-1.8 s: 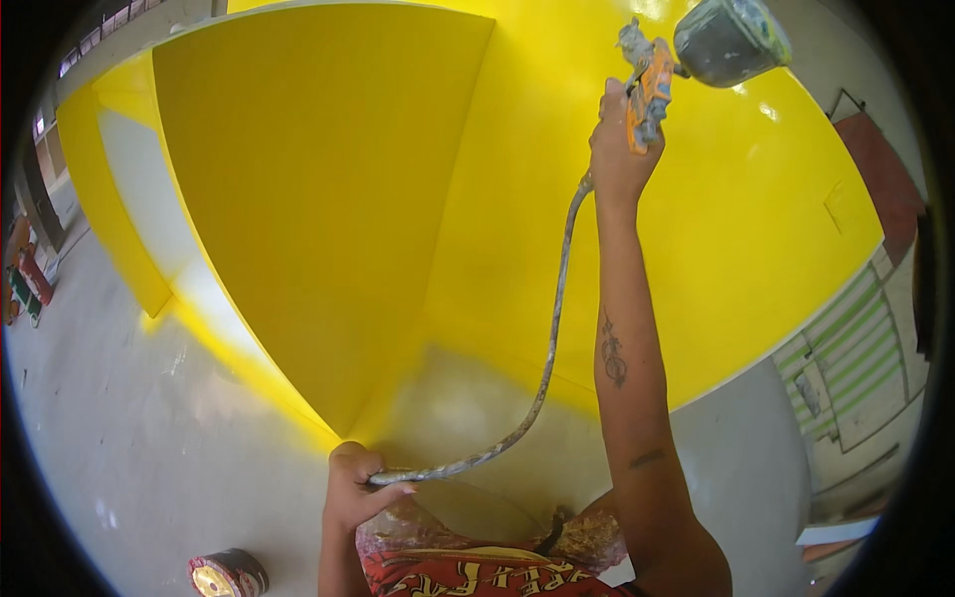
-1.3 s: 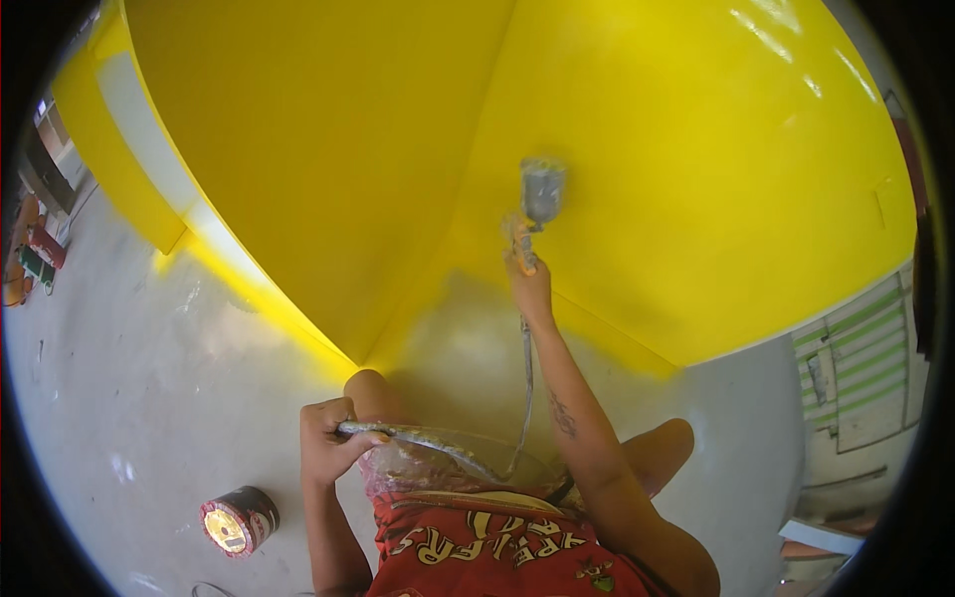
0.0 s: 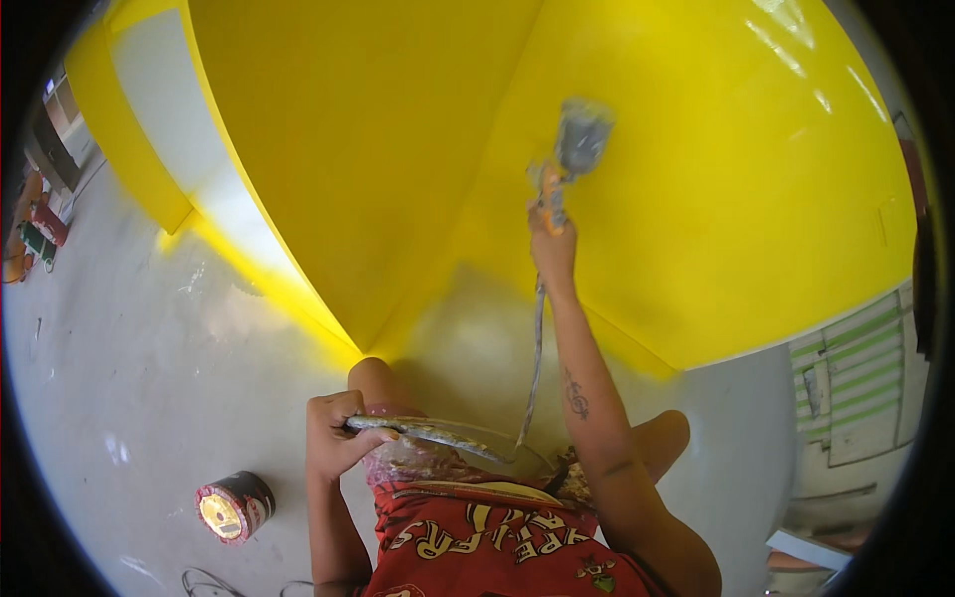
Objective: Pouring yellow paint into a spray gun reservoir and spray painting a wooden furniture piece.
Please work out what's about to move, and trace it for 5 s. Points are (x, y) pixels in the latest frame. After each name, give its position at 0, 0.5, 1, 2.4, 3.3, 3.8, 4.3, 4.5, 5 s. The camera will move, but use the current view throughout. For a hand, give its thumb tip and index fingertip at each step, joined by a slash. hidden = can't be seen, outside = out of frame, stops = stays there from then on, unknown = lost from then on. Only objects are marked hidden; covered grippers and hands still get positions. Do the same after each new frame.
orange and silver spray gun with paint cup: (557, 182) (504, 263) (504, 263) outside (797, 99) (661, 310) (569, 321) (544, 323) (491, 347)
paint-stained air hose: (475, 449) (459, 451) (459, 443) (559, 425) (556, 413) (536, 457) (518, 403) (513, 395) (515, 430)
round spray gun cup lid: (588, 110) (515, 214) (517, 212) hidden hidden (715, 264) (562, 270) (515, 278) (446, 309)
left hand: (399, 435)/(349, 431) (386, 433)/(339, 431) (397, 426)/(350, 424) (440, 409)/(406, 403) (427, 391)/(397, 389) (444, 422)/(445, 408) (432, 391)/(395, 385) (425, 389)/(389, 388) (449, 451)/(408, 455)
right hand: (532, 206)/(534, 211) (488, 279)/(488, 289) (489, 279)/(491, 282) outside/(666, 17) (750, 99)/(737, 95) (641, 327)/(639, 316) (570, 336)/(568, 321) (552, 335)/(547, 316) (510, 361)/(498, 340)

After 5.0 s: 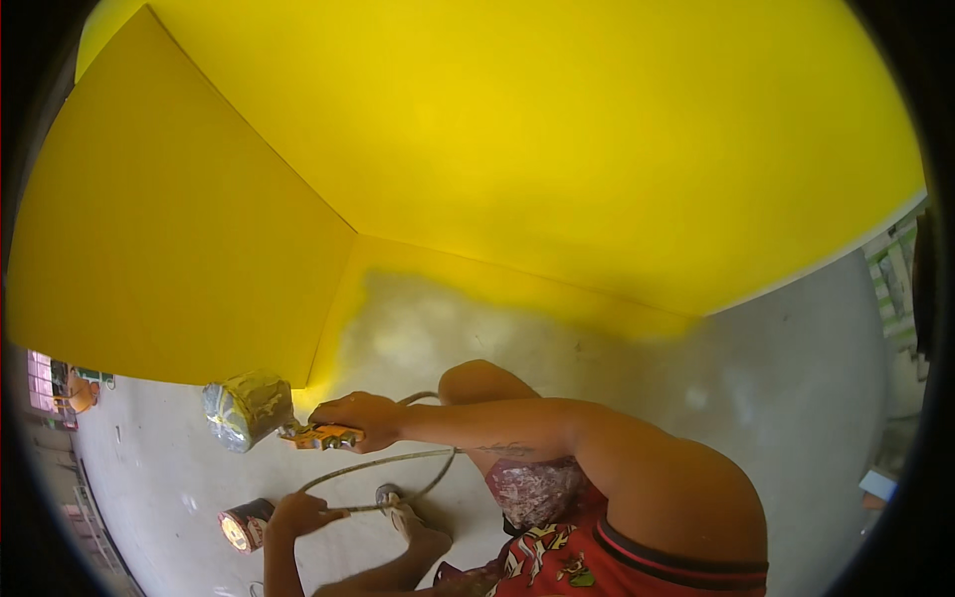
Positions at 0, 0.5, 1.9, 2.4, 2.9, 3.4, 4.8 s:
orange and silver spray gun with paint cup: (306, 434) (289, 423) (251, 521) (342, 476) (398, 387) (425, 347) (226, 276)
paint-stained air hose: (403, 500) (409, 491) (396, 533) outside outside outside outside
round spray gun cup lid: (227, 416) (215, 362) hidden (229, 415) (317, 328) (378, 283) hidden
left hand: (344, 517)/(317, 518) (385, 501)/(366, 511) (340, 514)/(329, 523) outside outside outside outside
right hand: (342, 443)/(317, 424) (304, 448)/(309, 435) (251, 545)/(252, 521) (357, 504)/(379, 500) (408, 416)/(422, 404) (434, 372)/(443, 367) (245, 347)/(274, 327)

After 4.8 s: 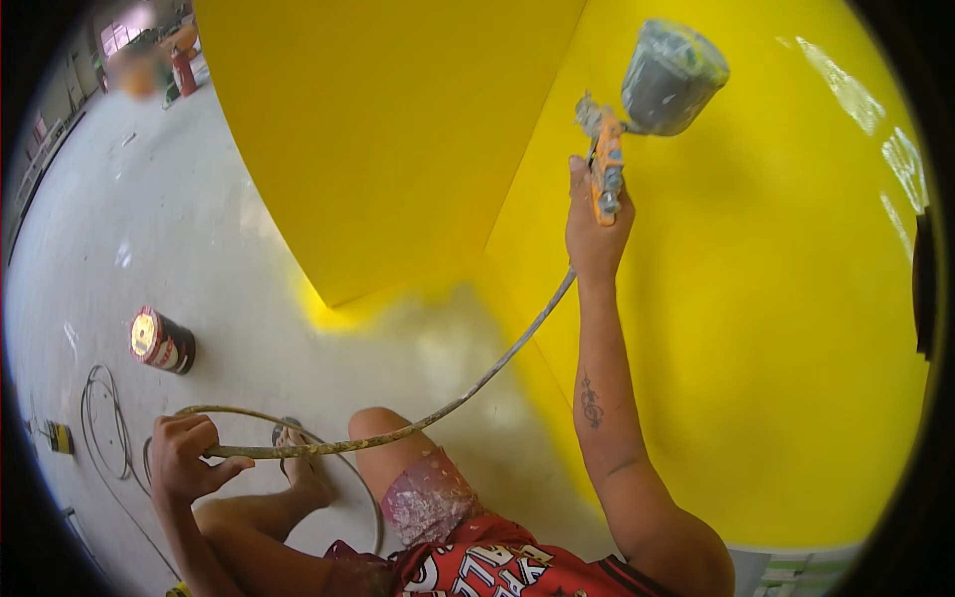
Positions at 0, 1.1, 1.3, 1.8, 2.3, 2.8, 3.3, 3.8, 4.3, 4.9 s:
orange and silver spray gun with paint cup: (607, 143) (534, 223) (593, 136) (533, 224) (519, 247) (632, 110) (500, 276) (571, 148) (529, 207) (506, 221)
paint-stained air hose: (410, 428) (429, 447) (426, 406) (421, 441) (423, 466) (415, 379) (424, 476) (420, 429) (418, 453) (417, 471)
round spray gun cup lid: (686, 49) (553, 147) (669, 52) (566, 146) (529, 176) (758, 75) (498, 216) (643, 66) (566, 127) (518, 143)
left hand: (256, 464)/(196, 455) (278, 453)/(219, 444) (279, 448)/(222, 439) (283, 451)/(221, 442) (284, 455)/(223, 444) (287, 446)/(231, 438) (292, 459)/(230, 447) (285, 448)/(227, 437) stops
right hand: (578, 163)/(581, 172) (520, 250)/(525, 259) (564, 156)/(566, 165) (523, 244)/(525, 248) (506, 271)/(510, 277) (578, 132)/(589, 120) (491, 296)/(495, 303) (536, 176)/(536, 187) (511, 234)/(513, 245) (491, 247)/(497, 261)

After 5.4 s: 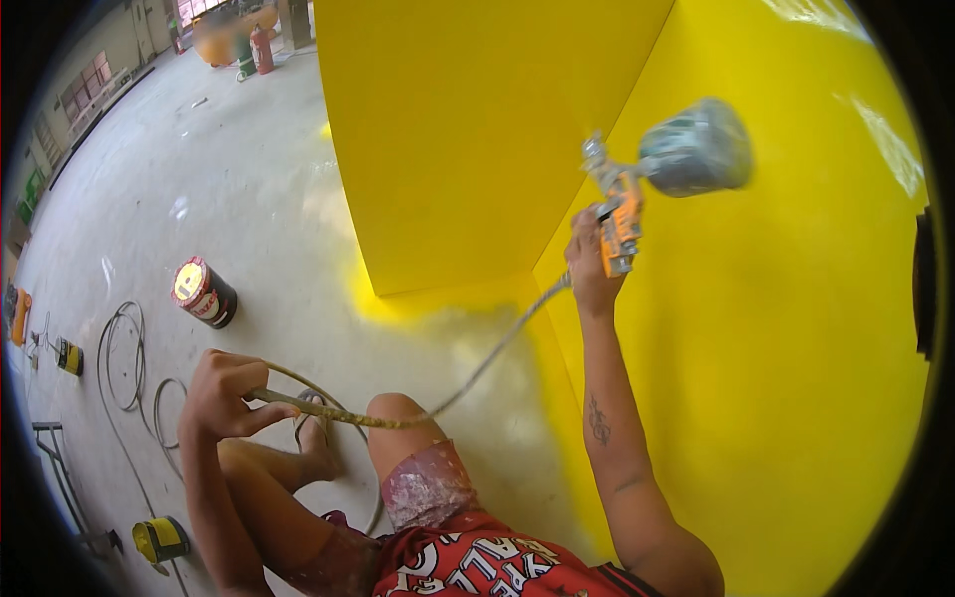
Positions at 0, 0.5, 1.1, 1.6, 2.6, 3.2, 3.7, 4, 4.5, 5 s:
orange and silver spray gun with paint cup: (624, 194) (517, 298) (608, 187) (503, 305) (503, 281) (561, 182) (512, 256) (474, 309) (571, 147) (476, 277)
paint-stained air hose: (415, 421) (425, 492) (401, 412) (413, 488) (410, 485) (395, 444) (408, 477) (415, 489) (388, 426) (409, 483)
round spray gun cup lid: (728, 142) (514, 238) (743, 153) (497, 248) (508, 202) (651, 91) (534, 166) (463, 249) (720, 76) (477, 201)
right hand: (590, 216)/(598, 207) (509, 321)/(515, 332) (569, 211)/(579, 196) (497, 325)/(505, 337) (495, 302)/(498, 305) (525, 213)/(530, 197) (495, 282)/(497, 280) (470, 330)/(477, 337) (517, 184)/(531, 167) (469, 299)/(473, 304)

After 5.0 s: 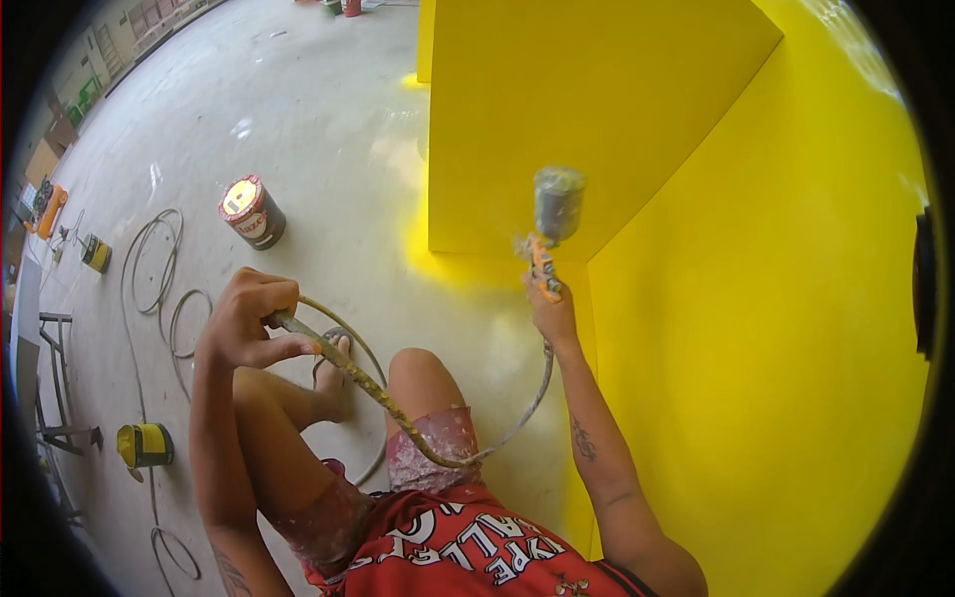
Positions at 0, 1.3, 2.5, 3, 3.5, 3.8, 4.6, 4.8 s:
orange and silver spray gun with paint cup: (542, 255) (512, 272) (489, 264) (540, 151) (634, 21) (583, 97) (480, 275) (490, 261)
paint-stained air hose: (425, 449) (416, 449) (413, 441) (407, 431) (404, 403) (405, 432) (426, 443) (421, 445)
round spray gun cup lid: (560, 179) (510, 209) (487, 194) (595, 29) hidden outside (472, 212) (498, 180)
left hand: (317, 352)/(265, 318) (304, 350)/(255, 322) (296, 345)/(249, 320) (288, 344)/(244, 318) (280, 343)/(237, 321) (278, 342)/(237, 317) (301, 346)/(249, 324) (303, 344)/(251, 322)
right hand: (530, 276)/(531, 282) (504, 294)/(509, 300) (481, 285)/(488, 293) (510, 187)/(515, 190) (565, 46)/(568, 36) (539, 142)/(540, 148) (470, 297)/(477, 307) (476, 281)/(482, 291)

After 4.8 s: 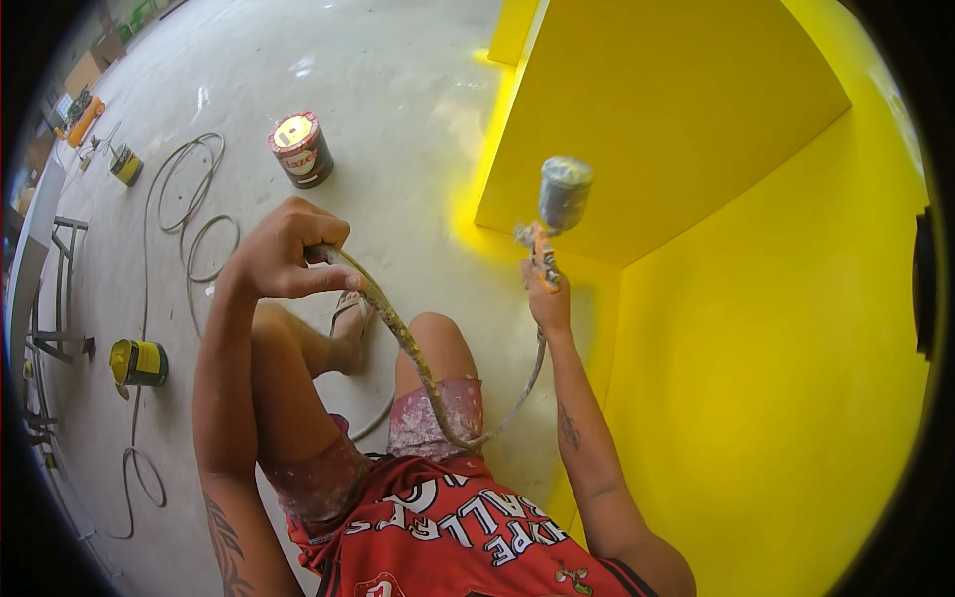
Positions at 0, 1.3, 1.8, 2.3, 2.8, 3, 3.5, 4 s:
orange and silver spray gun with paint cup: (542, 246) (412, 303) (396, 317) (373, 329) (379, 324) (388, 321) (399, 378) (396, 374)
paint-stained air hose: (440, 413) (338, 328) stops
round spray gun cup lid: (567, 170) (413, 229) (398, 236) (363, 258) (364, 253) (346, 206) (303, 298) (317, 344)
left hand: (359, 286)/(303, 253) (283, 348)/(265, 347) (371, 280)/(364, 230) (378, 290)/(386, 233) (377, 257)/(372, 224) (331, 218)/(346, 201) (284, 283)/(312, 279) (293, 324)/(303, 337)
right hand: (525, 263)/(527, 273) (405, 321)/(411, 316) (391, 338)/(396, 337) (374, 352)/(379, 347) (377, 346)/(382, 336) (385, 348)/(388, 338) (389, 386)/(384, 361) (389, 387)/(385, 364)

